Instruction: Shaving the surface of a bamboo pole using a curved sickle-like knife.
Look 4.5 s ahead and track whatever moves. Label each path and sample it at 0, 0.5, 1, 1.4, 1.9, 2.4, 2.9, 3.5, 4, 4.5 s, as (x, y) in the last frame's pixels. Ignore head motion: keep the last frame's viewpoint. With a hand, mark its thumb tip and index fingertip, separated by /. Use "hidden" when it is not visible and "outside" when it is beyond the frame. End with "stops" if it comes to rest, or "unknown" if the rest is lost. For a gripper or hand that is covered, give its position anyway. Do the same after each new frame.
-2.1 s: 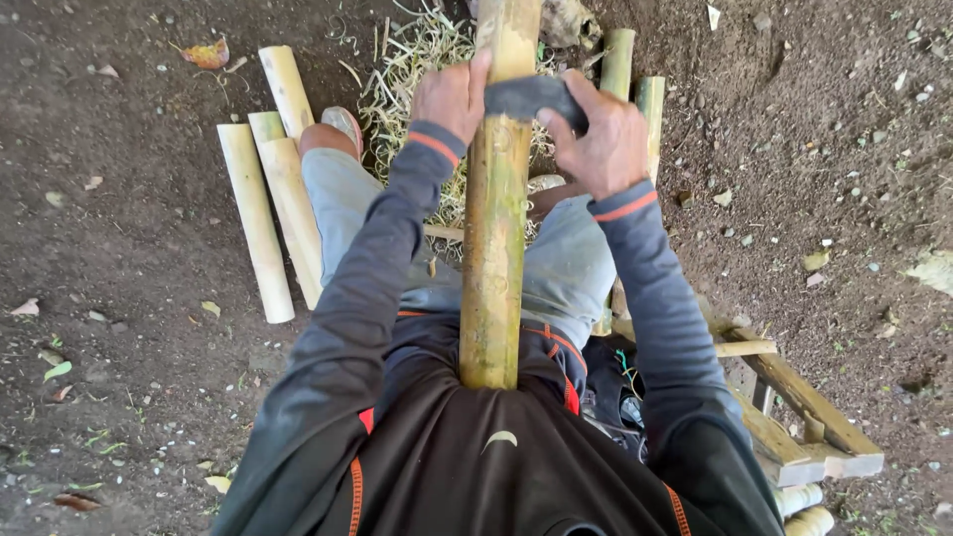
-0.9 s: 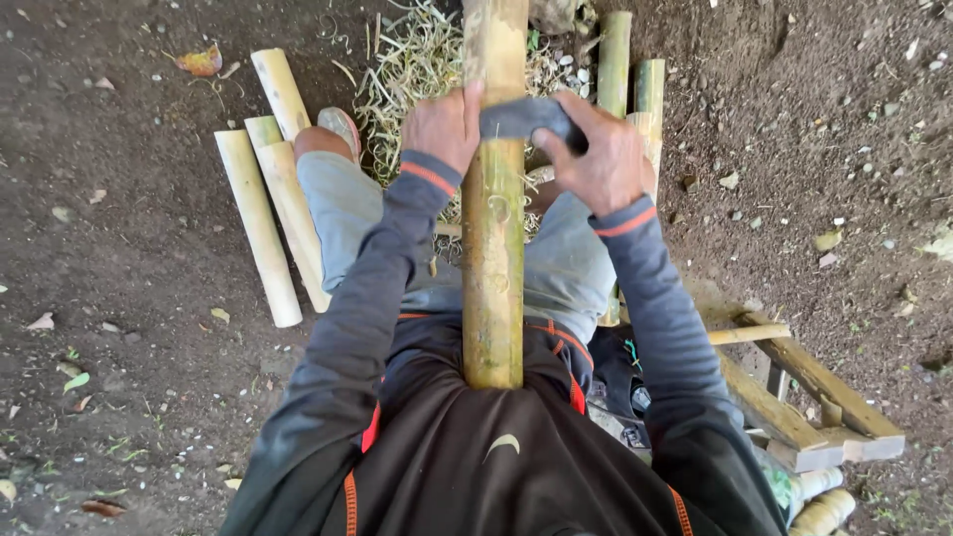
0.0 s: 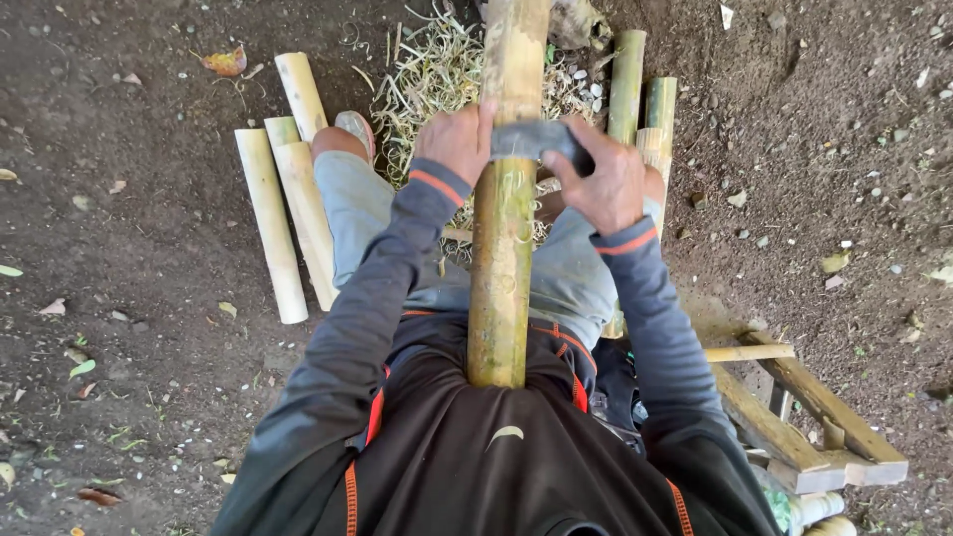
curved sickle-like knife: (538, 138) (532, 208) (603, 86) (613, 98) (625, 52) (548, 41) (544, 33) outside (539, 61) outside
left hand: (491, 105)/(477, 133) (478, 187)/(474, 208) (529, 216)/(528, 170) (543, 359)/(541, 317) (596, 210)/(615, 185) (490, 86)/(489, 78) (484, 37)/(482, 26) outside (488, 38)/(478, 74) outside
right hand: (543, 159)/(560, 126) (541, 224)/(550, 189) (621, 118)/(647, 95) (634, 135)/(656, 111) (641, 89)/(673, 63) (565, 66)/(590, 29) (553, 53)/(583, 13) (543, 16)/outside (539, 79)/(567, 47) (538, 12)/outside

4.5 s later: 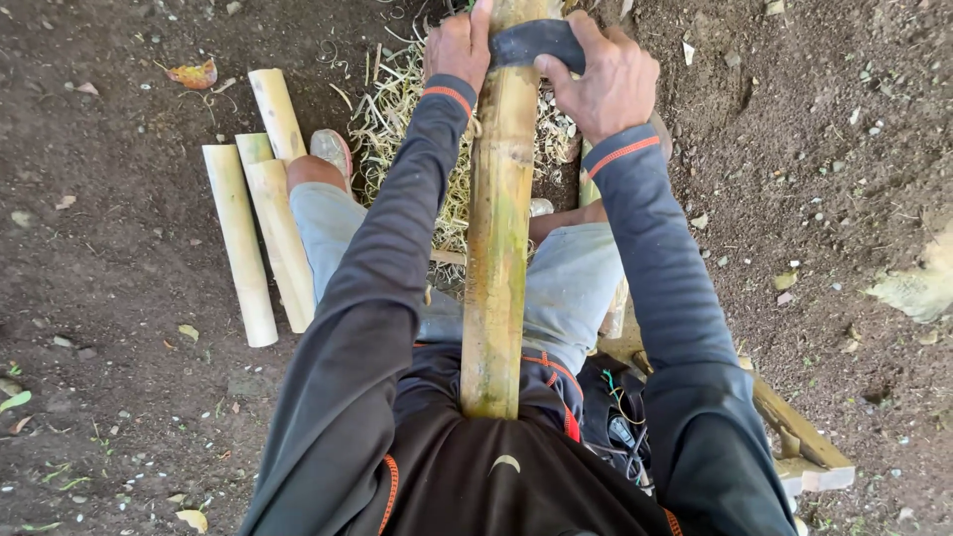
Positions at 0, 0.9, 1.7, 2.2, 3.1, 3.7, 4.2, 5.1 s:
curved sickle-like knife: (536, 42) (532, 41) (524, 106) (521, 141) (518, 134) (516, 222) (539, 52) (534, 88)
left hand: (481, 3)/(473, 36) (476, 15)/(467, 44) (473, 84)/(464, 115) (466, 115)/(459, 145) (464, 107)/(458, 138) (461, 194)/(454, 226) (486, 16)/(474, 45) (487, 49)/(471, 81)
right hand: (538, 63)/(570, 24) (536, 64)/(570, 38) (533, 129)/(561, 93) (525, 165)/(558, 137) (521, 168)/(554, 141) (518, 247)/(546, 212) (541, 76)/(574, 39) (538, 113)/(573, 76)

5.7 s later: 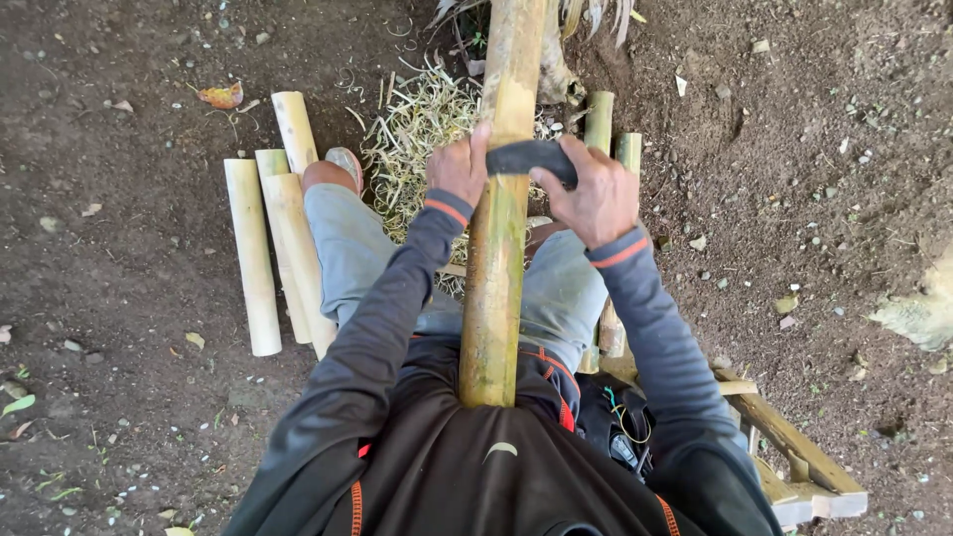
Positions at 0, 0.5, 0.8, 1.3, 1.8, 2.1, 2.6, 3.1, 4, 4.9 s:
curved sickle-like knife: (532, 156) (529, 175) (535, 138) (529, 236) (531, 175) (534, 227) (541, 193) (535, 195) (573, 212) (555, 101)
left hand: (481, 129)/(478, 148) (477, 151)/(473, 176) (490, 104)/(479, 128) (480, 209)/(466, 238) (483, 148)/(474, 173) (486, 203)/(477, 222) (511, 160)/(494, 168) (495, 163)/(476, 185) (515, 249)/(511, 227) (494, 93)/(490, 69)
right hand: (534, 175)/(560, 142) (531, 190)/(554, 161) (537, 158)/(562, 129) (531, 253)/(556, 221) (533, 190)/(561, 164) (535, 243)/(558, 212) (540, 207)/(567, 187) (536, 212)/(568, 186) (588, 238)/(601, 224) (562, 114)/(590, 102)

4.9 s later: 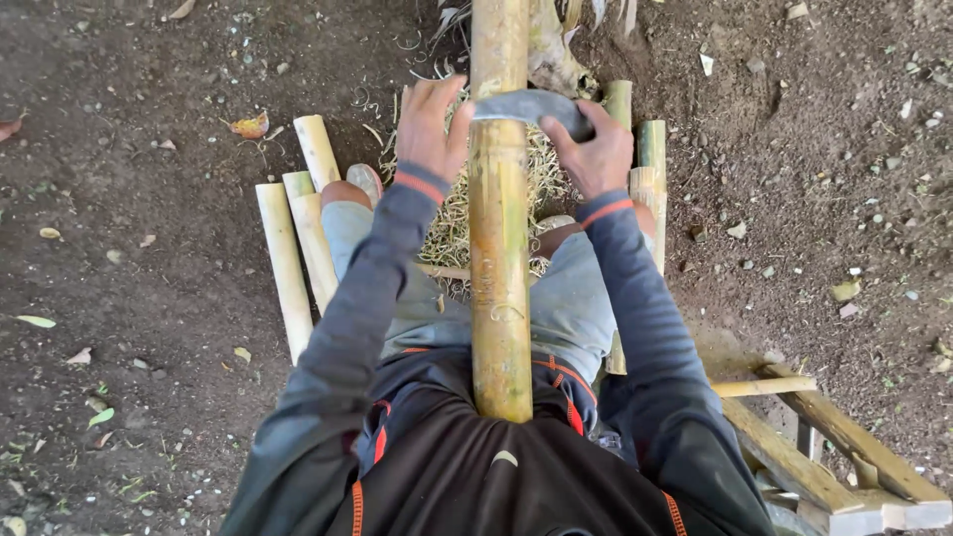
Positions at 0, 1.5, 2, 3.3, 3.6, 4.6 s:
curved sickle-like knife: (538, 107) (525, 61) (529, 142) (522, 176) (519, 90) (520, 152)
left hand: (468, 107)/(461, 83) (476, 20)/(461, 46) (470, 109)/(462, 133) (467, 151)/(464, 179) (466, 61)/(459, 92) (471, 118)/(465, 145)
right hand: (544, 121)/(576, 104) (520, 76)/(556, 54) (524, 156)/(556, 134) (518, 193)/(548, 173) (514, 109)/(544, 89) (517, 167)/(550, 145)

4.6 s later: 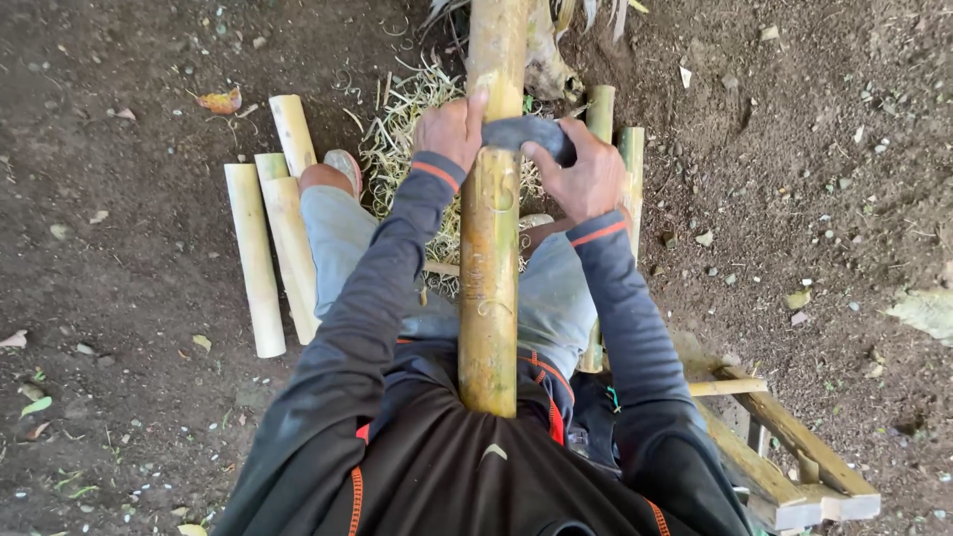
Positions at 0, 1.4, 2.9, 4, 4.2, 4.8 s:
curved sickle-like knife: (529, 132) (526, 213) (519, 155) (526, 199) (523, 137) (520, 220)
left hand: (482, 95)/(473, 124) (480, 184)/(471, 205) (470, 128)/(466, 153) (464, 171)/(468, 190) (464, 96)/(458, 129) (470, 215)/(461, 230)
right hand: (527, 146)/(559, 127) (527, 228)/(559, 204) (518, 177)/(552, 156) (523, 216)/(552, 186) (519, 154)/(551, 133) (514, 236)/(536, 206)

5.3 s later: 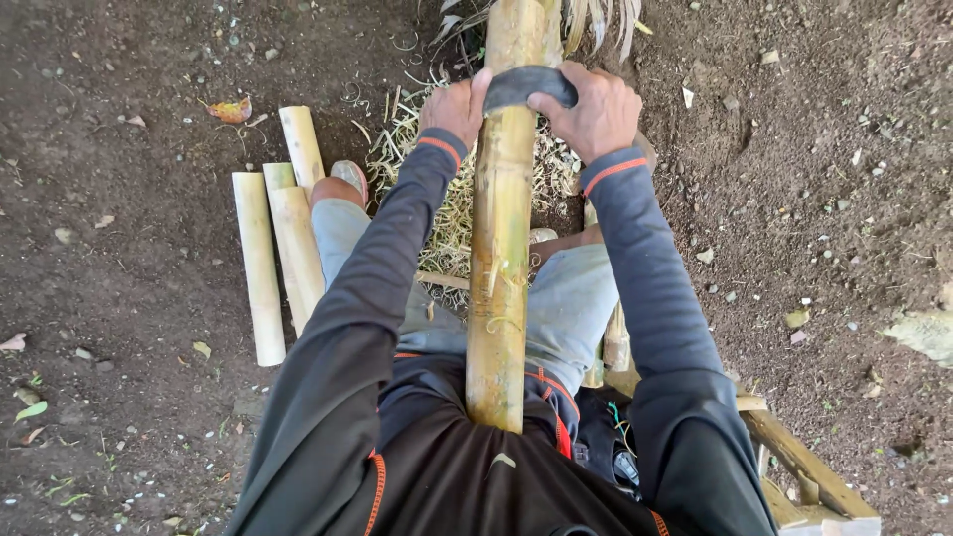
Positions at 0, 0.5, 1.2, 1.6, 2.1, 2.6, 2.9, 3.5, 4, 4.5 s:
curved sickle-like knife: (530, 83) (534, 94) (522, 136) (514, 146) (520, 252) (527, 238) (520, 230) (501, 233) (525, 199) (553, 138)
long thick bamboo pole: (503, 220) (503, 220) (503, 220) (503, 220) (503, 220) (517, 222) (524, 209) (514, 202) (502, 229) (502, 229)
long thin bamboo shaving: hidden hidden hidden hidden (485, 271) (485, 271) (485, 271) (485, 271) (463, 284) (548, 331)
left hand: (485, 71)/(476, 101) (494, 80)/(481, 113) (478, 118)/(466, 147) (467, 136)/(465, 156) (469, 241)/(461, 258) (496, 317)/(508, 264) (541, 306)/(509, 251) (520, 315)/(498, 260) (453, 291)/(452, 281) (541, 311)/(557, 296)
right hand: (530, 100)/(561, 74) (537, 109)/(572, 86) (524, 146)/(560, 134) (515, 165)/(546, 143) (520, 263)/(551, 244) (553, 256)/(574, 244) (547, 254)/(544, 243) (525, 255)/(520, 256) (548, 224)/(549, 213) (574, 170)/(574, 171)

